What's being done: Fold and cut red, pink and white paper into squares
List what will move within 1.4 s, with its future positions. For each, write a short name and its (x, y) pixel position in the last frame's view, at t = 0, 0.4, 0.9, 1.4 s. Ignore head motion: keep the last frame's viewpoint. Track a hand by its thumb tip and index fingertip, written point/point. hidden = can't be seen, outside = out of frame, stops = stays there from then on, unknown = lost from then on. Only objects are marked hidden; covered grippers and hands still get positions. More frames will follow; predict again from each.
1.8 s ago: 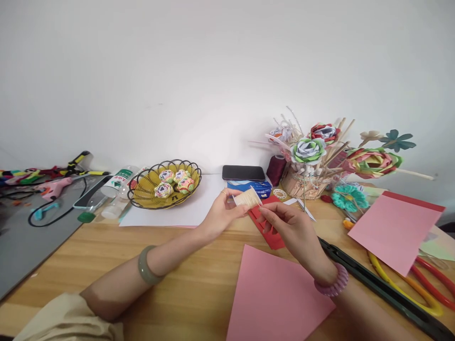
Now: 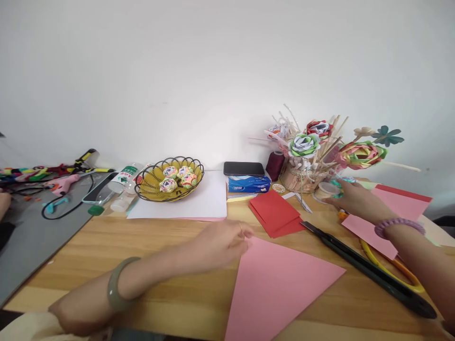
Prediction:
pink paper sheet: (276, 282) (269, 289) (274, 271) (269, 295)
left hand: (251, 242)/(257, 240) (256, 331)/(252, 247) outside/(258, 273) (232, 329)/(252, 278)
right hand: (328, 182)/(328, 182) (308, 291)/(293, 260) (312, 282)/(311, 287) outside/(282, 310)

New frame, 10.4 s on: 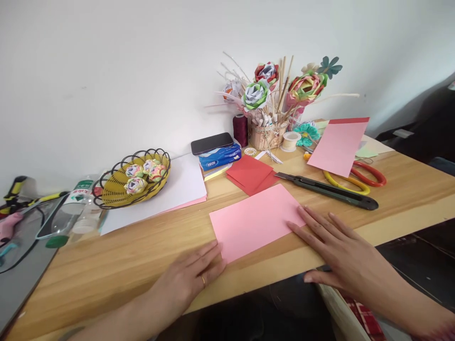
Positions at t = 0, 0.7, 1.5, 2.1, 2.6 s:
pink paper sheet: (256, 221) (263, 210) (252, 224) (252, 234) (243, 203)
left hand: (206, 278)/(227, 262) (240, 242)/(247, 220) (223, 257)/(237, 238) (236, 233)/(228, 223) (239, 206)/(235, 197)
right hand: (298, 279)/(288, 223) (255, 307)/(245, 244) (314, 242)/(306, 211) (321, 192)/(319, 184) (312, 188)/(307, 174)

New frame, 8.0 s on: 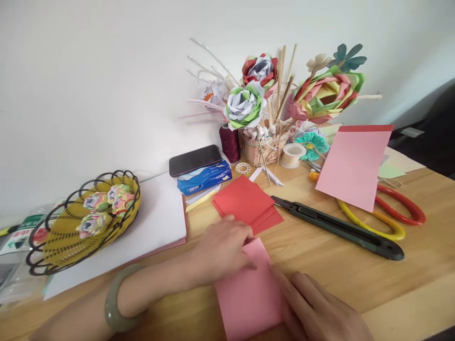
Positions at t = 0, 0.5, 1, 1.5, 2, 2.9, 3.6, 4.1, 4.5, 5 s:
pink paper sheet: (249, 294) (263, 315) outside outside outside outside (254, 317) (244, 315) (252, 310) (251, 291)
left hand: (256, 263)/(244, 251) (270, 271)/(255, 245) (281, 324)/(261, 305) outside outside outside outside outside/(229, 340) (246, 304)/(247, 254) (235, 312)/(227, 260)
right hand: (288, 297)/(269, 272) (280, 272)/(270, 278) (288, 319)/(267, 314) outside outside/(319, 331) outside/(297, 309) outside (265, 328)/(241, 284) (268, 327)/(247, 282) outside/(278, 321)

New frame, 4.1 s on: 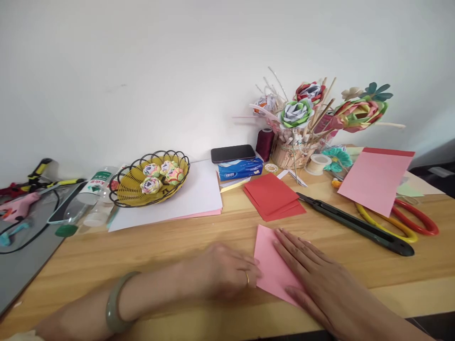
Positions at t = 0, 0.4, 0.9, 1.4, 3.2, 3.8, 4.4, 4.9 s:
pink paper sheet: (276, 265) (279, 271) (278, 261) (267, 244) (275, 257) stops
dark green utility knife: (357, 225) (357, 225) (357, 225) (357, 225) hidden hidden outside outside
left hand: (254, 284)/(258, 288) (270, 270)/(272, 235) (261, 273)/(254, 236) (288, 277)/(302, 261) unknown
right hand: (289, 283)/(277, 241) (290, 287)/(279, 243) (320, 300)/(308, 264) (309, 317)/(295, 280) unknown

